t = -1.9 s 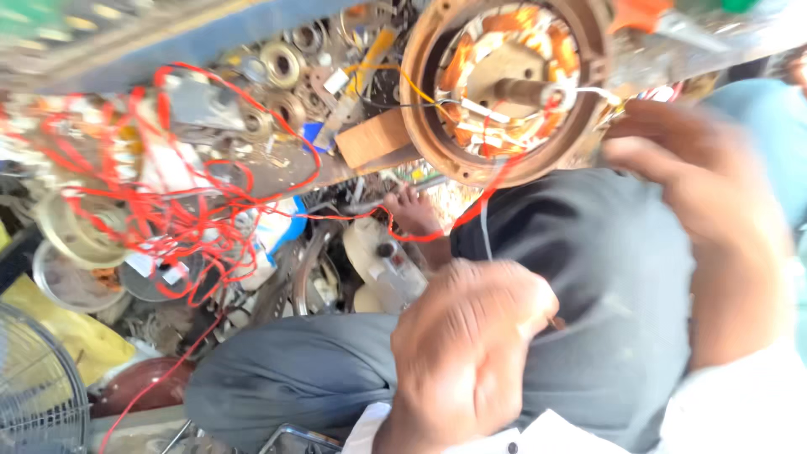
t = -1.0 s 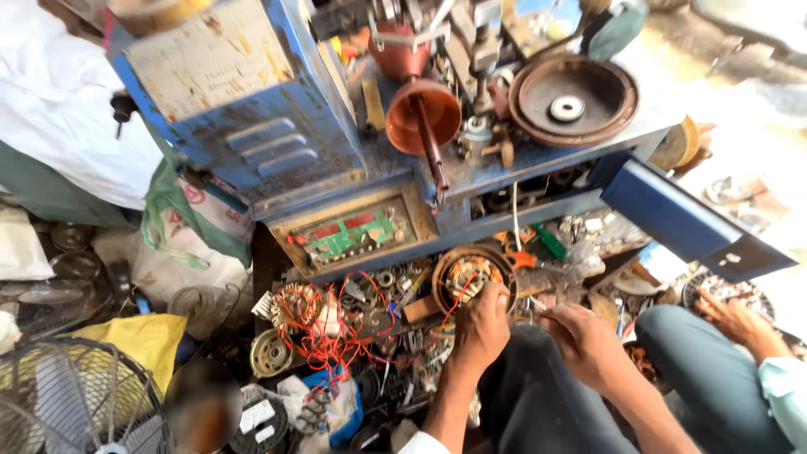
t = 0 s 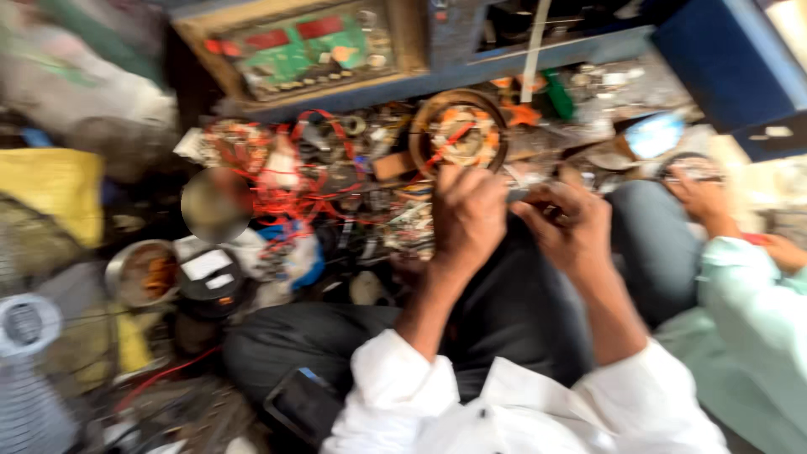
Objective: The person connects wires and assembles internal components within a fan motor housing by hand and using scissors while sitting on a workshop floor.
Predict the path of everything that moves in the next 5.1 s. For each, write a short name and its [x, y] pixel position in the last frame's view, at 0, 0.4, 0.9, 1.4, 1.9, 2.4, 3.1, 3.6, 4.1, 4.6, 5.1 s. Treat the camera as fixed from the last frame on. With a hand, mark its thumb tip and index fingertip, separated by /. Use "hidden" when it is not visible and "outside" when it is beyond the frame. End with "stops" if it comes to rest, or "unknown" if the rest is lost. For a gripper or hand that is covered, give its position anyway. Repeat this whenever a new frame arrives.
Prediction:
long red wire: [435, 155] [435, 155] [435, 155] [435, 155] [435, 155] [435, 155] [430, 119] [445, 175] [487, 207] [474, 181] [459, 168]
thin yellow wire: hidden [515, 197] [521, 204] [532, 193] [530, 205] [519, 198] [512, 205] [502, 214] [517, 205] [534, 196] [533, 205]
left hand: [501, 188]/[506, 185] [510, 201]/[512, 197] [522, 202]/[520, 194] [525, 200]/[523, 195] [522, 201]/[521, 195] [496, 180]/[492, 152] [445, 116]/[437, 118] [470, 171]/[444, 138] [510, 220]/[528, 154] [525, 206]/[518, 188] [519, 207]/[524, 202]
right hand: [519, 209]/[532, 200] [524, 201]/[525, 195] [538, 199]/[538, 208] [536, 210]/[538, 197] [542, 206]/[544, 200] [546, 195]/[546, 197] [540, 205]/[541, 206] [530, 208]/[533, 207] [525, 222]/[526, 221] [533, 215]/[534, 210] [534, 220]/[538, 210]

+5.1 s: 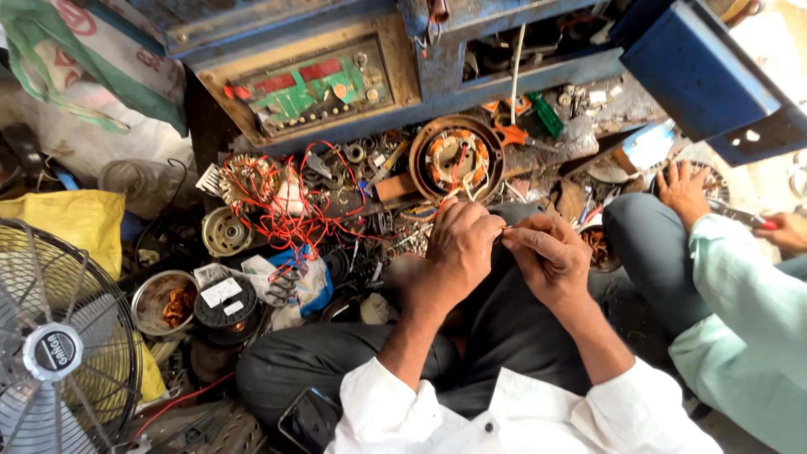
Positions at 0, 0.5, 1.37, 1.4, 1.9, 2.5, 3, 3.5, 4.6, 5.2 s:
thin yellow wire: [506, 228] [506, 230] [496, 234] [496, 234] [491, 236] [495, 228] [498, 224] [522, 235] [512, 229] [513, 224]
left hand: [494, 230]/[498, 225] [499, 232]/[501, 227] [488, 229]/[492, 229] [484, 229]/[488, 229] [478, 258]/[457, 214] [464, 248]/[438, 230] [449, 253]/[445, 248] [517, 231]/[515, 223] [500, 228]/[503, 222] [504, 229]/[506, 222]
right hand: [508, 241]/[511, 232] [509, 234]/[513, 226] [514, 230]/[516, 237] [516, 228]/[518, 240] [522, 228]/[522, 226] [527, 218]/[528, 223] [530, 219]/[531, 220] [523, 242]/[526, 236] [531, 217]/[520, 225] [532, 225]/[524, 232]

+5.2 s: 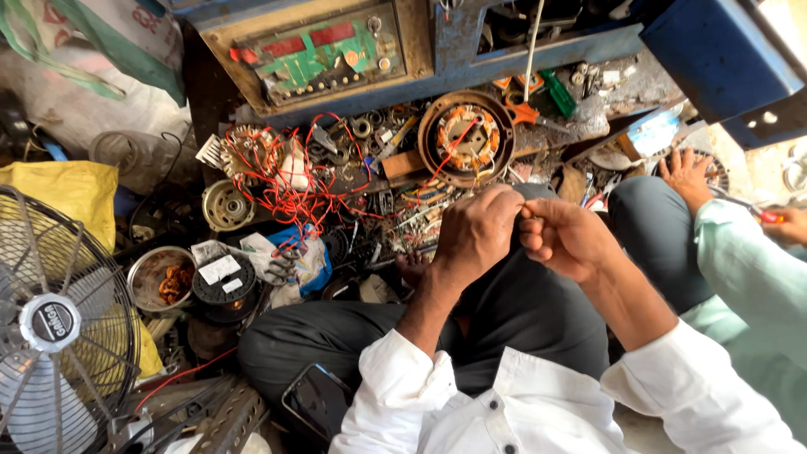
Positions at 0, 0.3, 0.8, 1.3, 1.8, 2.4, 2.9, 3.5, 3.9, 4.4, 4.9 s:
thin yellow wire: [522, 204] [530, 209] [536, 189] [531, 192] [492, 193] [509, 188] hidden hidden hidden hidden hidden
left hand: [515, 209]/[517, 201] [516, 207]/[521, 208] [525, 192]/[532, 183] [523, 195]/[526, 183] unknown
right hand: [540, 206]/[532, 213] [539, 218]/[537, 210] [550, 184]/[538, 193] [543, 188]/[541, 195] [529, 192]/[525, 206] [539, 189]/[533, 205] [535, 147]/[528, 161] [516, 161]/[513, 161] [508, 143]/[514, 124] [411, 193]/[413, 186] [470, 145]/[464, 126]

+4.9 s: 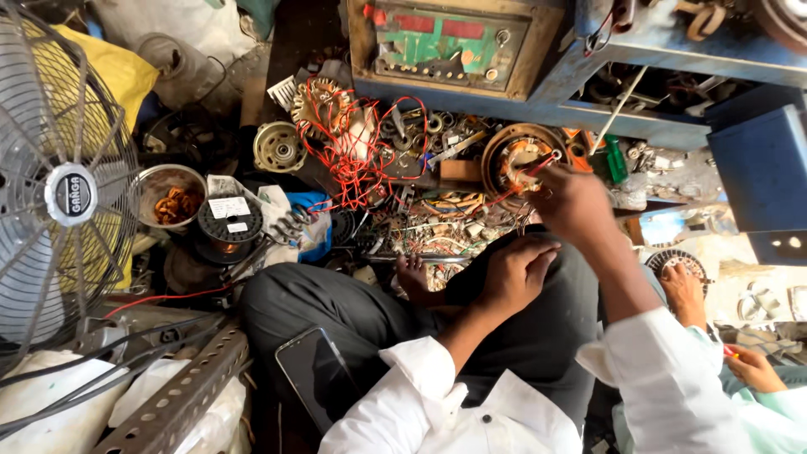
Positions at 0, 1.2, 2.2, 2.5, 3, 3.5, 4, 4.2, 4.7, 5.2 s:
round brown fan motor housing with copper windings: [525, 163] [525, 163] [525, 163] [525, 163] [525, 163] [525, 163] [525, 163] [525, 163] [540, 203] [565, 417]
long red wire: [504, 193] [504, 193] [504, 193] [504, 193] [504, 193] [504, 193] [504, 193] [504, 193] [530, 198] [538, 334]
thin yellow wire: hidden [535, 188] [539, 186] [536, 187] [545, 184] [534, 191] [538, 190] [536, 188] [542, 275] [551, 401]
left hand: [550, 252]/[555, 245] [529, 186]/[528, 189] [529, 191]/[532, 188] [524, 191]/[531, 187] [528, 188]/[528, 193] [528, 188]/[528, 189] [533, 189]/[532, 184] [532, 195]/[530, 184] [549, 231]/[555, 218] [547, 426]/[563, 416]
right hand: [532, 196]/[534, 177] [544, 194]/[546, 185] [552, 189]/[560, 182] [549, 213]/[541, 190] [559, 200]/[560, 185] [550, 188]/[545, 195] [554, 192]/[550, 195] [549, 181]/[546, 191] [568, 184]/[570, 175] [593, 410]/[593, 391]

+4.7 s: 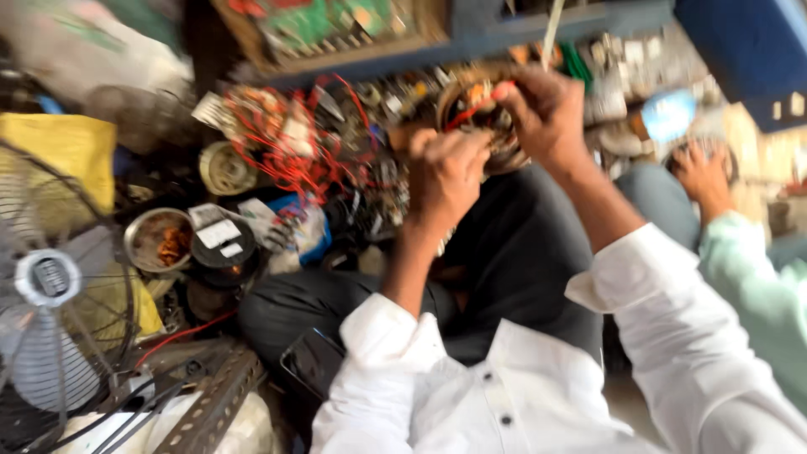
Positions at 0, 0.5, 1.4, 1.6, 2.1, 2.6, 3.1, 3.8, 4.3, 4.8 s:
round brown fan motor housing with copper windings: [485, 120] [552, 335] [541, 348] [543, 348] [554, 345] [550, 348] [553, 347] [546, 349] stops
long red wire: [460, 120] [496, 264] [481, 276] [488, 287] [507, 287] [505, 290] [514, 287] [499, 298] [500, 292] [497, 277]
thin yellow wire: [492, 200] [518, 329] hidden hidden [527, 332] [535, 324] hidden hidden hidden hidden
left hand: [488, 150]/[489, 134] [520, 354]/[532, 341] [554, 360]/[544, 336] [544, 357]/[542, 333] [514, 344]/[522, 328] [520, 346]/[538, 334] [535, 344]/[548, 318] [522, 345]/[548, 324] [530, 344]/[546, 314] [533, 336]/[537, 313]
right hand: [498, 90]/[498, 78] [566, 325]/[565, 305] [591, 336]/[571, 304] [559, 346]/[559, 325] [578, 341]/[583, 328] [579, 342]/[583, 330] [581, 327]/[595, 325] [581, 332]/[586, 331] [583, 328]/[589, 326] [556, 337]/[566, 328]

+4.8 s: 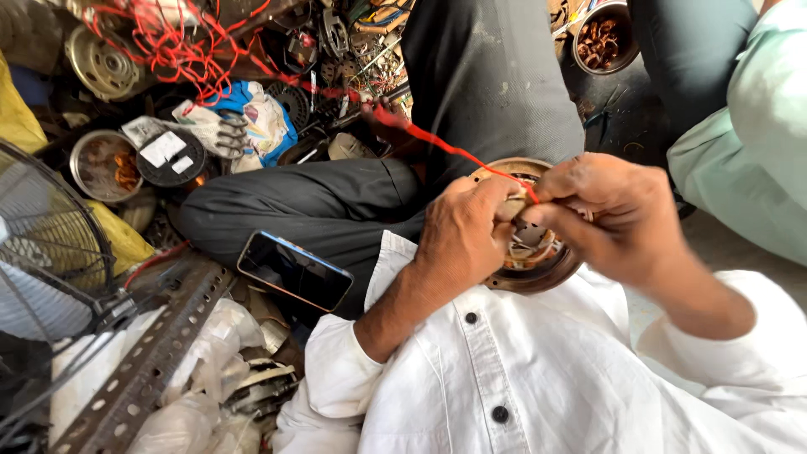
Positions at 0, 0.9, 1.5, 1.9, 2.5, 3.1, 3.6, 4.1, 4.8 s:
round brown fan motor housing with copper windings: [522, 226] [501, 223] [502, 219] [509, 216] [512, 220] [511, 216] [506, 213] [512, 220] [512, 221]
long red wire: [454, 150] [425, 164] [434, 154] [429, 159] [434, 164] [443, 174] [441, 180] [438, 199] [437, 168]
left hand: [511, 217]/[514, 188] [476, 233]/[490, 222] [497, 232]/[505, 229] [479, 232]/[501, 206] [498, 216]/[493, 173] [492, 222]/[498, 200] [488, 224]/[488, 223] [492, 228]/[491, 226] [516, 229]/[504, 221]
right hand: [529, 213]/[542, 200] [532, 199]/[548, 193] [538, 186]/[558, 178] [541, 203]/[540, 192] [537, 208]/[547, 192] [540, 193]/[552, 185] [541, 187]/[554, 184] [547, 214]/[537, 198] [559, 205]/[548, 183]

